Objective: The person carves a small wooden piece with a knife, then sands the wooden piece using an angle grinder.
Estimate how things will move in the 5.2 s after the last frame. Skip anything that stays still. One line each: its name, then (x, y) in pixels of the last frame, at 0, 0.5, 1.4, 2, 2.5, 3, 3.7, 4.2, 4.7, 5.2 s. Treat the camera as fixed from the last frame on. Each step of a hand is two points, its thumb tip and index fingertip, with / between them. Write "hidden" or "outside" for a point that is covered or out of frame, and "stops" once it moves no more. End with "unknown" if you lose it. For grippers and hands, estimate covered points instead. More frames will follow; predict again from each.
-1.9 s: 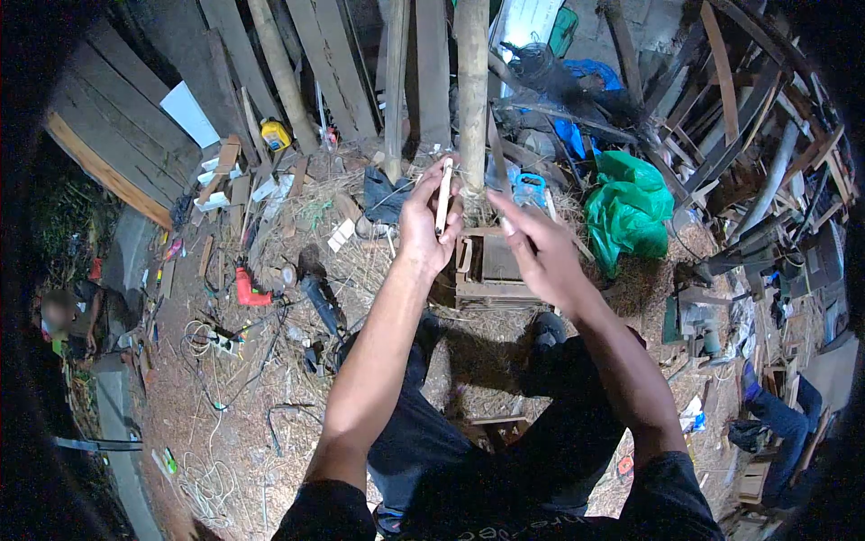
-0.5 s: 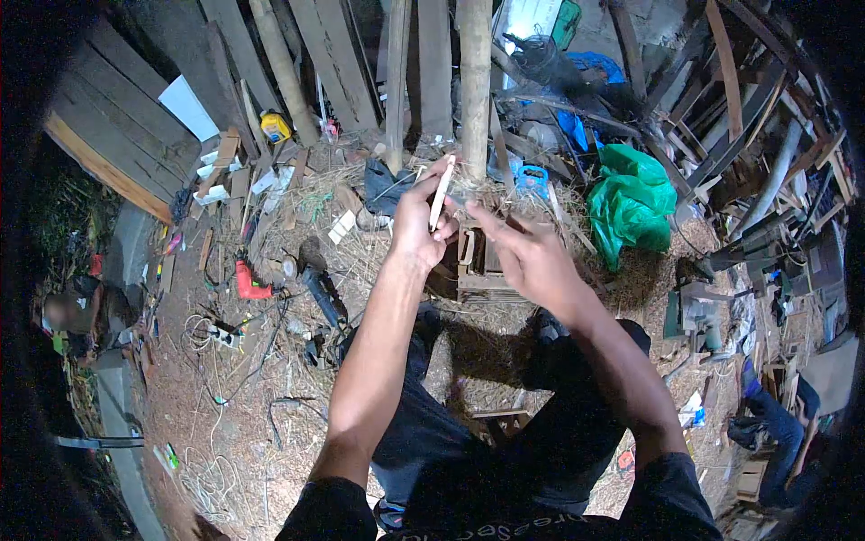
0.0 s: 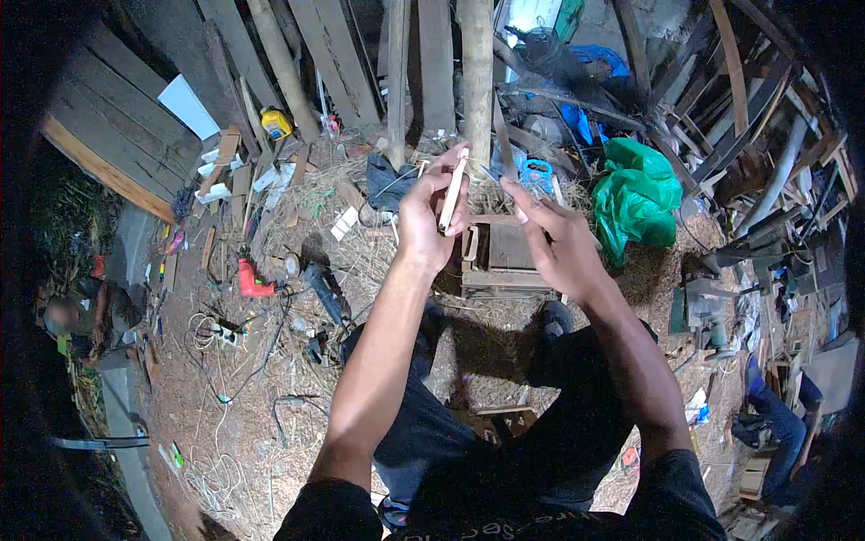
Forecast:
small pale carved wooden piece: (453, 191) (457, 162) (475, 173) (473, 178) (473, 164) (478, 168) (479, 180) (490, 177) (491, 179) (480, 167)
carving knife: (496, 179) (495, 185) (497, 185) (497, 184) (518, 173) (494, 190) (503, 186) (505, 191) (507, 188) (512, 184)
left hand: (444, 172)/(464, 146) (453, 158)/(463, 141) (490, 185)/(484, 157) (487, 182)/(481, 161) (469, 170)/(484, 157) (479, 193)/(493, 176) (494, 183)/(494, 174) (501, 193)/(506, 172) (504, 190)/(508, 180) (495, 181)/(500, 169)
right hand: (528, 217)/(510, 183) (526, 226)/(506, 185) (530, 227)/(507, 183) (527, 236)/(508, 187) (542, 215)/(525, 180) (530, 231)/(505, 188) (541, 230)/(514, 188) (545, 231)/(515, 193) stops

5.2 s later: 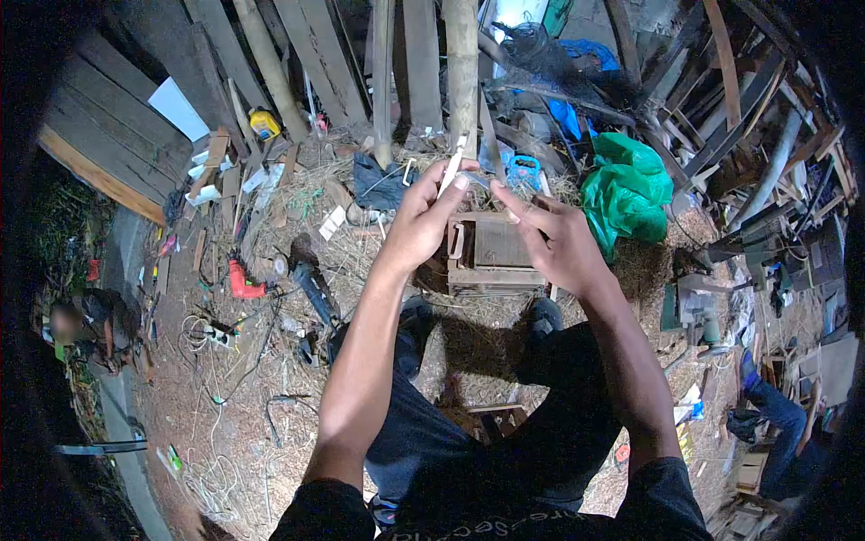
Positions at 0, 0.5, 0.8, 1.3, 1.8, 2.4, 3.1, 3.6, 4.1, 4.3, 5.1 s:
carving knife: (487, 183) (475, 185) (476, 184) (482, 181) (481, 181) (498, 169) (468, 178) (470, 177) (469, 183) (467, 179) (477, 194)
left hand: (468, 181)/(474, 168) (472, 188)/(480, 164) (471, 184)/(474, 158) (474, 181)/(478, 158) (474, 181)/(481, 162) (446, 171)/(463, 156) (462, 169)/(470, 149) (462, 173)/(468, 155) (465, 176)/(471, 148) (452, 177)/(461, 151) (471, 197)/(475, 175)
right hand: (525, 226)/(496, 186) (515, 225)/(483, 187) (517, 232)/(486, 186) (519, 228)/(494, 183) (522, 230)/(492, 185) (527, 216)/(508, 174) (501, 230)/(476, 184) (505, 225)/(481, 181) (501, 227)/(475, 185) (503, 223)/(478, 181) (513, 227)/(488, 193)

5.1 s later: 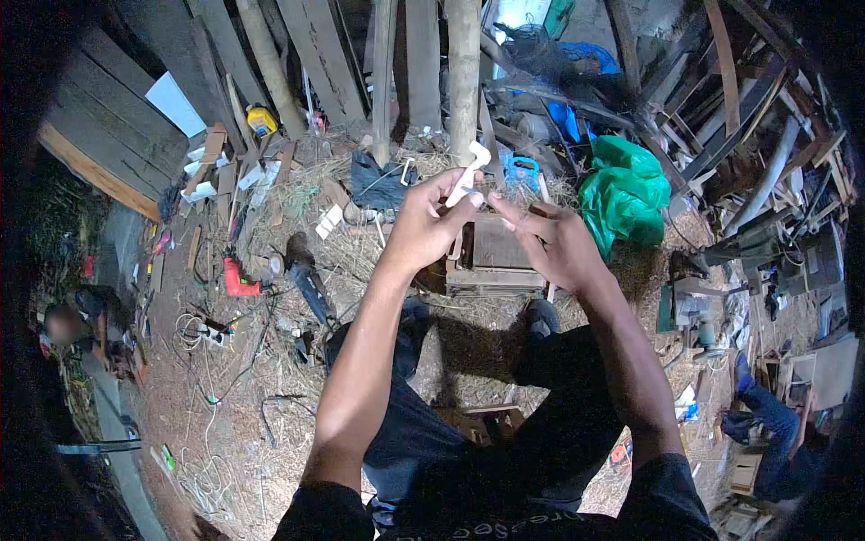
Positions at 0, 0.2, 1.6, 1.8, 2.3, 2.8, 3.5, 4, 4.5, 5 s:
left hand: (476, 199)/(481, 177) (479, 197)/(483, 179) (489, 202)/(493, 178) (489, 203)/(490, 184) (492, 201)/(494, 184) (495, 198)/(502, 186) (491, 200)/(497, 180) (491, 202)/(498, 182) (486, 193)/(488, 192) (488, 202)/(492, 179)

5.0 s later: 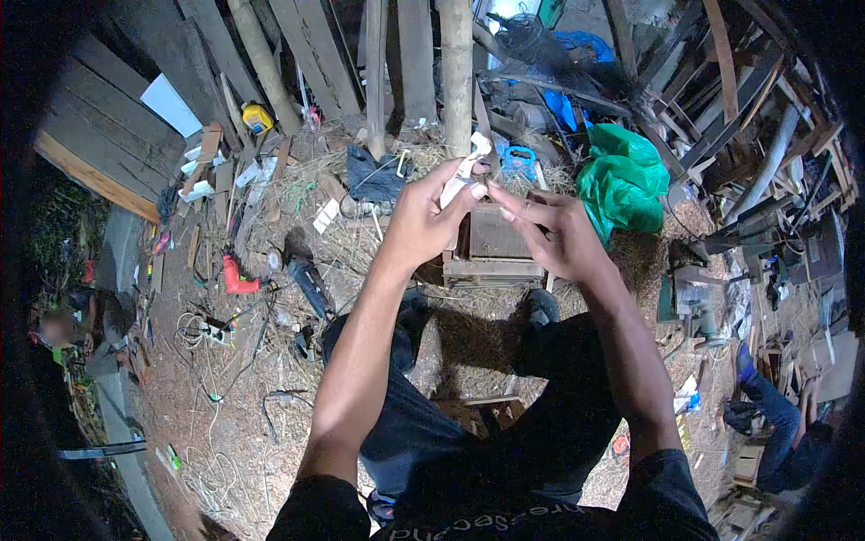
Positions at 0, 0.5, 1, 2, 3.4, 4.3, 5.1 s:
small pale carved wooden piece: (464, 170) (466, 175) (463, 167) (395, 181) (374, 214) (300, 317) (300, 291)
carving knife: (481, 185) (484, 184) (493, 163) (525, 133) (491, 194) (382, 263) (361, 278)
left hand: (477, 189)/(481, 166) (485, 189)/(481, 166) (467, 174)/(482, 172) (388, 188)/(391, 163) (365, 223)/(384, 196) (311, 311)/(301, 314) (315, 291)/(309, 302)
right hand: (517, 220)/(492, 186) (524, 221)/(496, 185) (524, 210)/(507, 174) (533, 164)/(516, 157) (474, 198)/(460, 206) (351, 270)/(363, 264) (335, 259)/(337, 255)

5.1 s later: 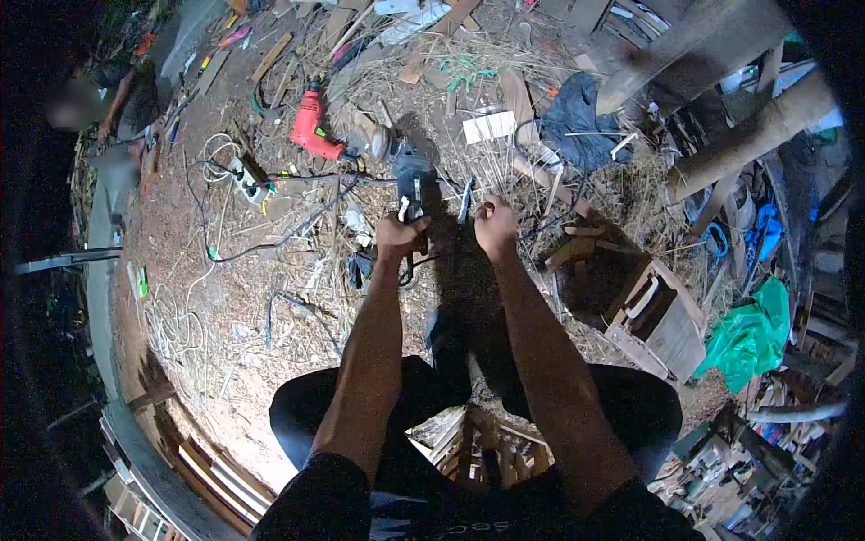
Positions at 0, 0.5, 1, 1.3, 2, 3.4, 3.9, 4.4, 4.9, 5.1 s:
small pale carved wooden piece: (403, 210) (395, 239) (611, 488) (695, 540) (770, 440) (792, 389) (794, 379) stops
dark angle grinder: (408, 189) (431, 217) (736, 429) (775, 502) (765, 456) (725, 479) (728, 487) stops
left hand: (427, 225)/(407, 229) (436, 257)/(430, 250) (615, 521)/(620, 460) outside/(685, 526) (748, 460)/(778, 427) (773, 406)/(779, 391) (775, 397)/(782, 378) stops
right hand: (482, 206)/(487, 200) (458, 184)/(462, 203) (791, 416)/(759, 381) unknown

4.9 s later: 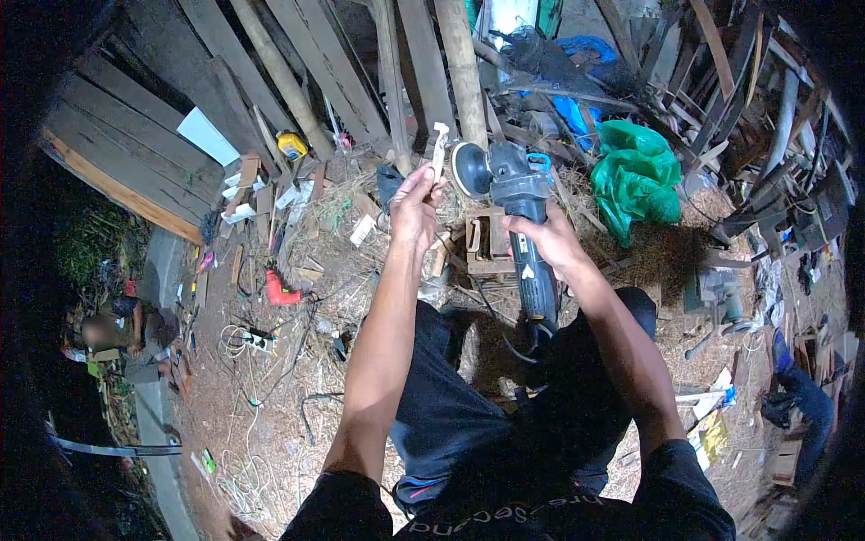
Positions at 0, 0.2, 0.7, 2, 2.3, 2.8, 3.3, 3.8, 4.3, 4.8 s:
small pale carved wooden piece: (438, 154) (442, 154) (433, 153) (446, 155) (441, 152) (448, 155) (450, 159) (445, 164) (457, 176) (461, 184)
dark angle grinder: (524, 226) (524, 226) (528, 229) (532, 231) (533, 232) (533, 231) (534, 229) (543, 209) stops
left hand: (429, 174)/(431, 164) (434, 173)/(435, 165) (424, 172)/(426, 161) (448, 179)/(445, 163) (441, 178)/(440, 160) (449, 180)/(448, 162) (450, 182)/(449, 166) (444, 182)/(439, 171) (455, 189)/(452, 178) (462, 193)/(460, 180)
right hand: (505, 222)/(510, 214) (504, 222)/(510, 211) (507, 222)/(514, 213) (513, 223)/(516, 216) (514, 224)/(517, 220) (515, 221)/(516, 219) (517, 223)/(520, 218) (526, 221)/(543, 200) (532, 216)/(551, 187) (532, 217)/(554, 188)

